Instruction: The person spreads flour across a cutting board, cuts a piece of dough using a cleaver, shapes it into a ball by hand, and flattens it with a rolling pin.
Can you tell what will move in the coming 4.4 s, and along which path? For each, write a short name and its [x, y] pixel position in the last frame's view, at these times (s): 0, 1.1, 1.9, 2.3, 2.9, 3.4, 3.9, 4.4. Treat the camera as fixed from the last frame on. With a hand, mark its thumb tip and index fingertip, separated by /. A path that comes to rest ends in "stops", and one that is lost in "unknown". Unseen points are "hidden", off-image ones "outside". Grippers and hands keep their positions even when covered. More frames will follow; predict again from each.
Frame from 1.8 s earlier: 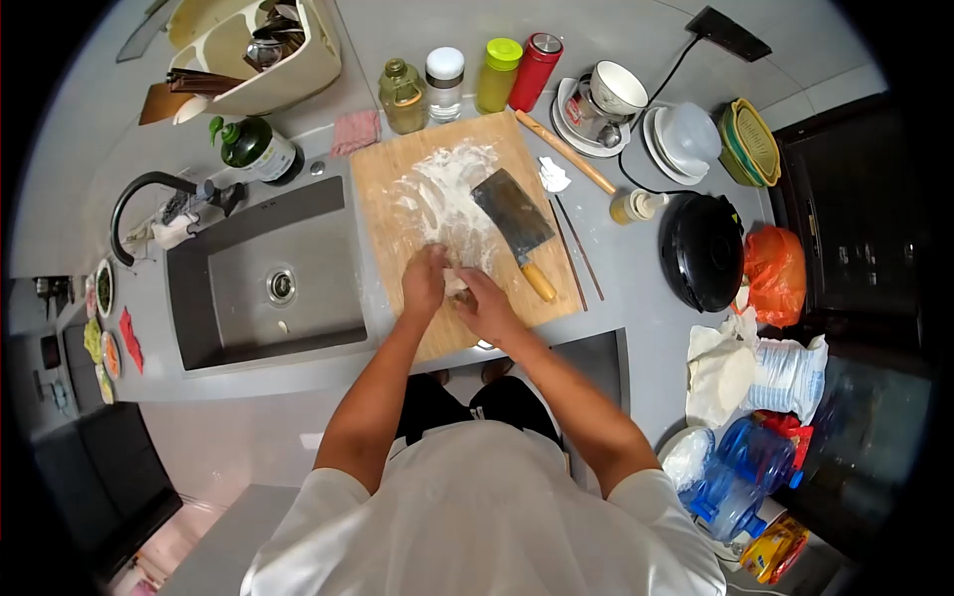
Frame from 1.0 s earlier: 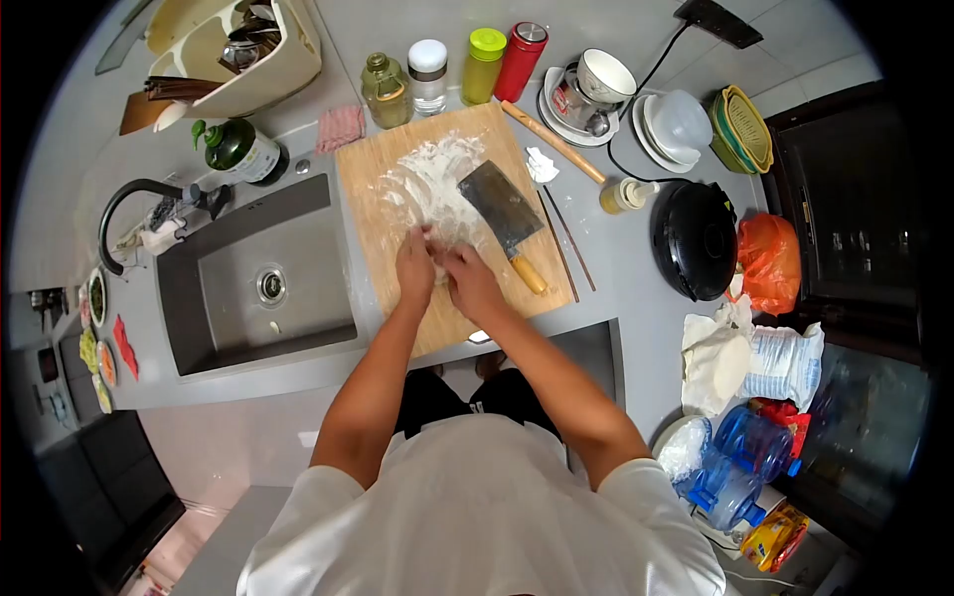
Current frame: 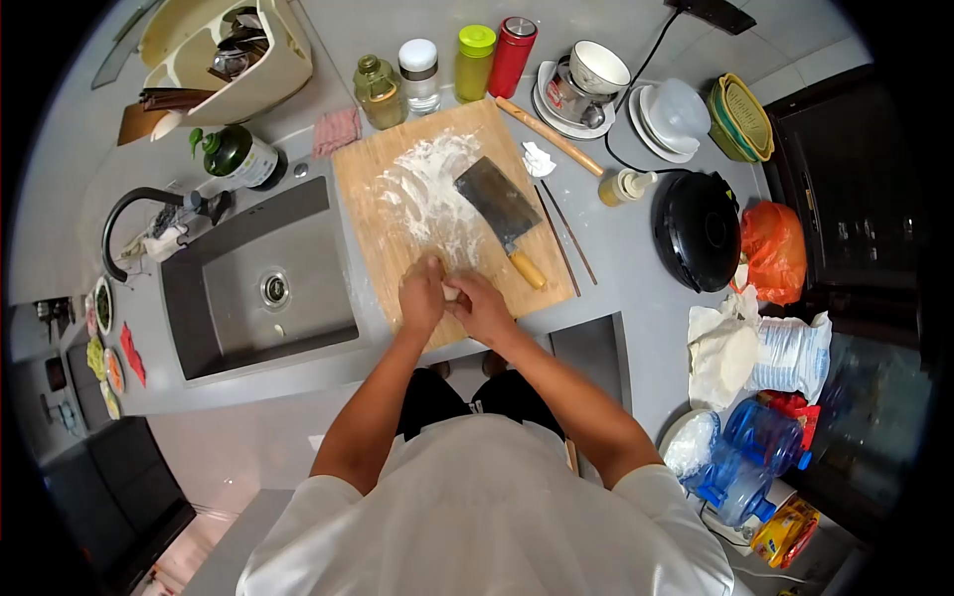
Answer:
small piece of pale dough: [449, 294] [436, 260] [407, 292] [419, 279] [454, 248] [441, 256] [442, 273] [443, 283]
cleaver with wooden handle: [501, 213] [504, 156] stops
left hand: [434, 263]/[438, 264] [449, 272]/[424, 250] [412, 296]/[399, 275] [426, 284]/[417, 268] [441, 227]/[443, 233] [420, 224]/[431, 224] [421, 232]/[430, 225] [420, 242]/[431, 234]
right hand: [450, 303]/[448, 283] [501, 202]/[500, 184] [440, 269]/[424, 249] [464, 282]/[454, 266] [461, 253]/[461, 242] [452, 263]/[444, 245] [451, 276]/[438, 259] [452, 283]/[444, 268]

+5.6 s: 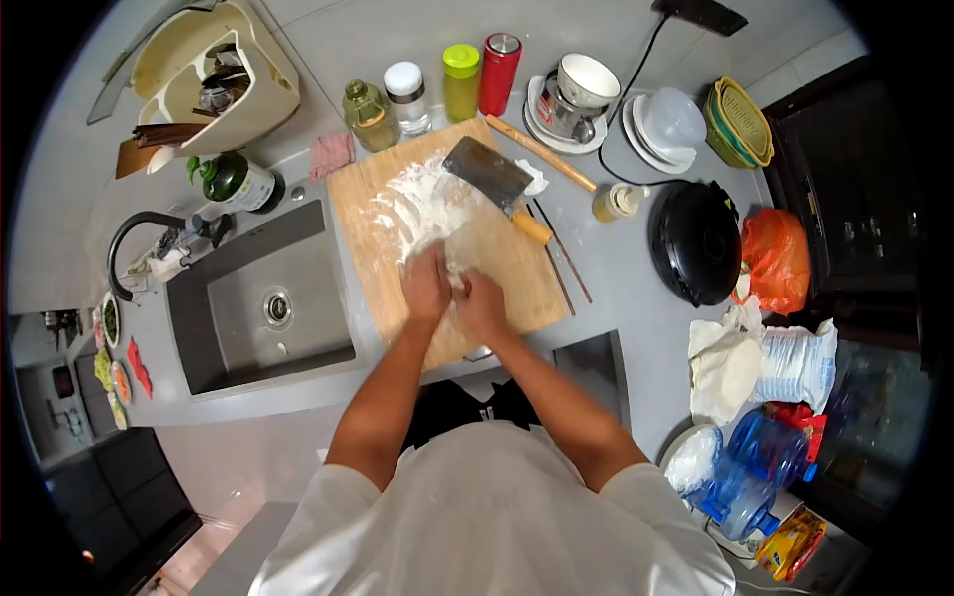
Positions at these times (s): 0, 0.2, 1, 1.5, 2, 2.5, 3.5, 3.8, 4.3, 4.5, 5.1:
small piece of pale dough: [455, 279] [453, 282] [459, 267] [446, 265] [436, 259] [435, 260] [436, 276] [449, 292] [442, 288] [434, 300] [475, 326]
left hand: [439, 253]/[438, 243] [429, 245]/[442, 244] [441, 237]/[441, 235] [425, 233]/[428, 229] [417, 232]/[425, 235] [413, 226]/[422, 232] [411, 242]/[425, 246] [432, 263]/[432, 261] [423, 255]/[422, 257] [407, 269]/[423, 267] [464, 304]/[466, 298]
right hand: [459, 296]/[458, 280] [461, 286]/[461, 274] [462, 274]/[461, 259] [457, 273]/[449, 256] [440, 269]/[438, 257] [438, 264]/[439, 255] [438, 282]/[441, 269] [449, 302]/[450, 285] [445, 302]/[446, 290] [440, 308]/[435, 292] [474, 331]/[486, 328]

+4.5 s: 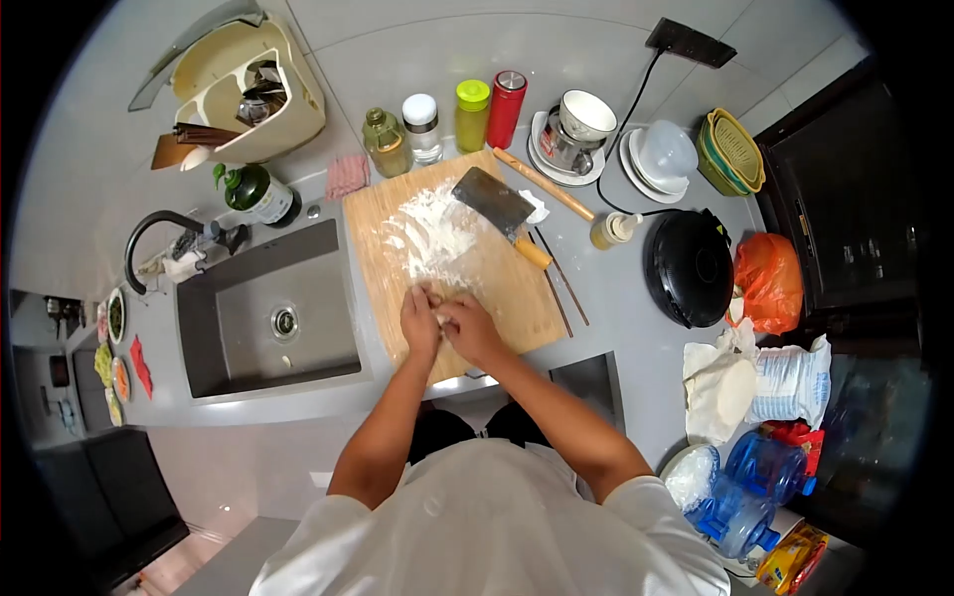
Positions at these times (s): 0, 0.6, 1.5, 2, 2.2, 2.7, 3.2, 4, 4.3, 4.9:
small piece of pale dough: [440, 317] [478, 343] [465, 310] [464, 311] [462, 283] [455, 304] [441, 304] [408, 328] [404, 305] [421, 332]
left hand: [415, 288]/[430, 287] [468, 321]/[470, 316] [449, 272]/[456, 273] [451, 279]/[457, 283] [448, 253]/[446, 255] [444, 269]/[443, 269] [419, 269]/[419, 271] [384, 297]/[389, 292] [371, 274]/[386, 272] [402, 294]/[410, 293]
right hand: [445, 324]/[442, 309] [476, 348]/[488, 346] [469, 316]/[467, 300] [466, 318]/[467, 303] [460, 296]/[469, 291] [456, 310]/[457, 295] [446, 310]/[446, 299] [418, 338]/[412, 324] [412, 305]/[407, 293] [427, 336]/[417, 321]

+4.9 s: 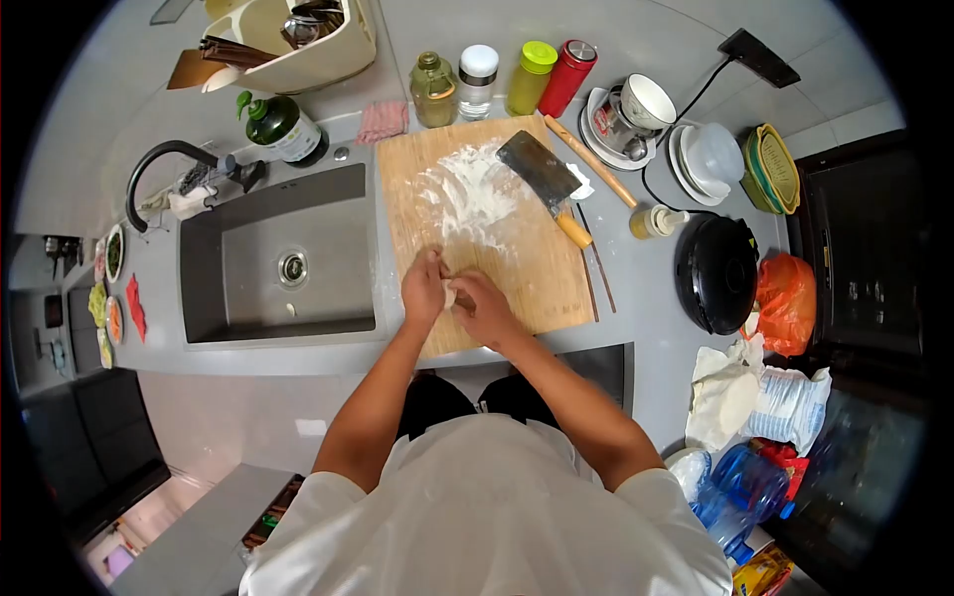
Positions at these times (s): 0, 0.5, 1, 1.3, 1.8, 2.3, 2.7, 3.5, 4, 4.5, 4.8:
small piece of pale dough: [449, 297] [456, 302] [457, 308] [456, 268] [484, 266] [501, 264] [501, 260] [511, 289] [480, 299] [438, 300] [437, 301]
left hand: [433, 253]/[440, 253] [433, 260]/[443, 261] [438, 268]/[445, 267] [433, 236]/[437, 240] [466, 234]/[470, 236] [483, 227]/[487, 231] [487, 227]/[484, 225] [506, 256]/[505, 254] [481, 289]/[477, 275] [447, 314]/[431, 288] [447, 312]/[433, 289]
right hand: [455, 302]/[448, 286] [454, 308]/[454, 296] [457, 320]/[457, 304] [459, 277]/[462, 263] [487, 275]/[488, 262] [502, 271]/[505, 259] [505, 274]/[505, 259] [510, 301]/[513, 284] [498, 295]/[498, 275] [478, 290]/[469, 261] [475, 292]/[467, 269]

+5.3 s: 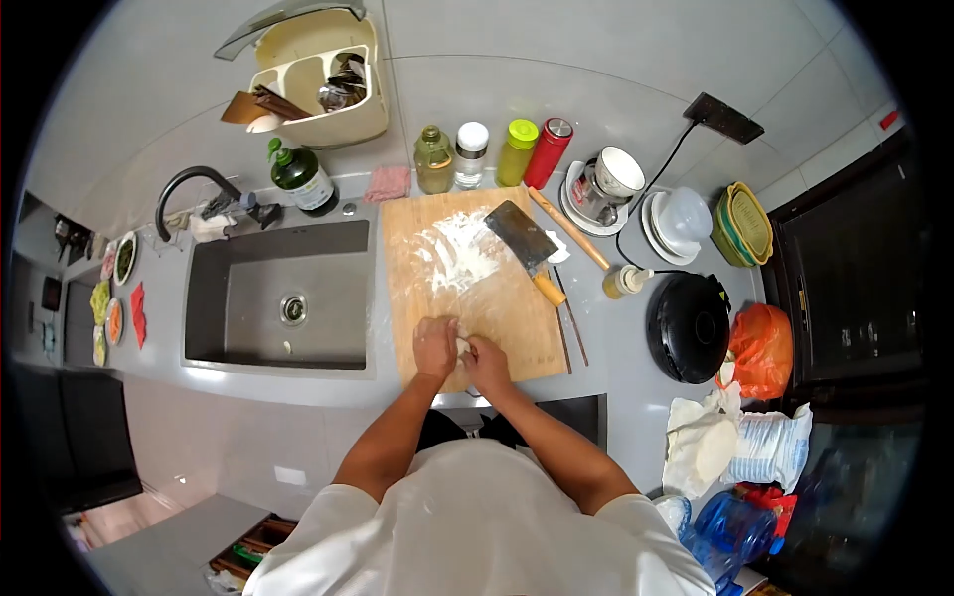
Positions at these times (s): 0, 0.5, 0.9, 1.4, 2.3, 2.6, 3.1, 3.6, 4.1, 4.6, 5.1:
small piece of pale dough: [462, 346] [458, 344] [451, 349] [455, 351] [415, 321] [413, 287] [416, 277] [432, 301] [441, 311] [444, 315] [455, 313]
left hand: [454, 321]/[453, 322] [444, 310]/[444, 309] [439, 317]/[443, 318] [444, 317]/[451, 320] [395, 294]/[403, 295] [397, 267]/[400, 269] [405, 248]/[411, 251] [418, 266]/[428, 273] [429, 278]/[440, 281] stops
right hand: [461, 351]/[466, 341] [458, 348]/[458, 331] [452, 361]/[453, 346] [450, 357]/[453, 344] [414, 333]/[409, 316] [416, 292]/[416, 280] [413, 284]/[419, 274] [431, 309]/[436, 291] [440, 315]/[441, 299] [450, 320]/[452, 310] [455, 316]/[461, 306]

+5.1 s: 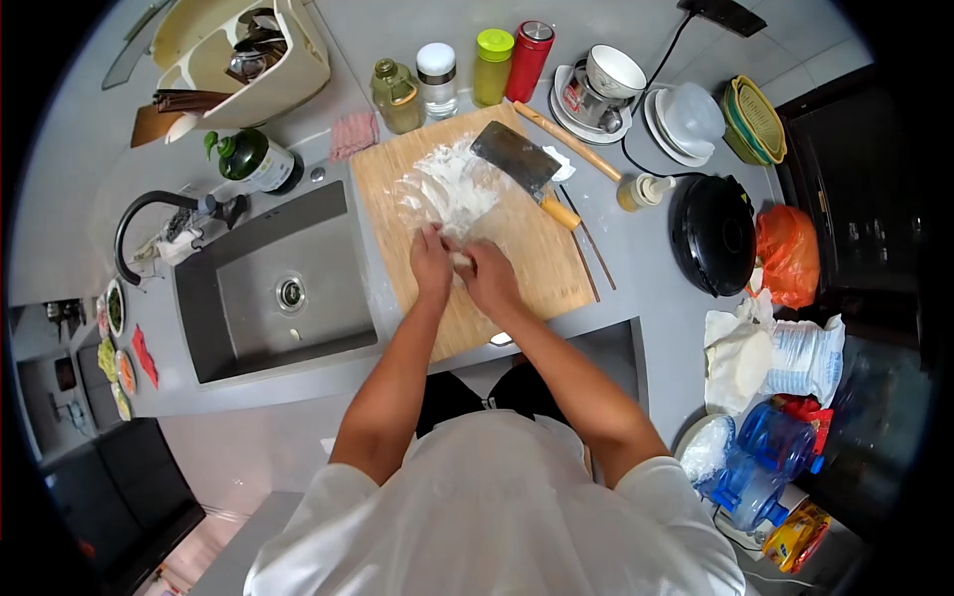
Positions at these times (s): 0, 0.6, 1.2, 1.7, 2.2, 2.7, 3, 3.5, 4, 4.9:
small piece of pale dough: [459, 261] [469, 288] [469, 291] [473, 284] [491, 281] [498, 274] [497, 264] [499, 267] [498, 268] [482, 283]
left hand: [426, 225]/[442, 226] [451, 245]/[460, 252] [452, 252]/[455, 251] [455, 249]/[461, 248] [476, 241]/[475, 241] [489, 241]/[486, 239] [477, 217]/[488, 222] [480, 221]/[492, 225] [480, 225]/[489, 231] [458, 230]/[472, 233]
right hand: [460, 266]/[464, 253] [477, 297]/[468, 275] [470, 304]/[467, 281] [477, 298]/[480, 278] [489, 292]/[490, 277] [498, 285]/[497, 265] [502, 267]/[502, 244] [506, 272]/[504, 258] [501, 273]/[502, 257] [489, 283]/[492, 266]

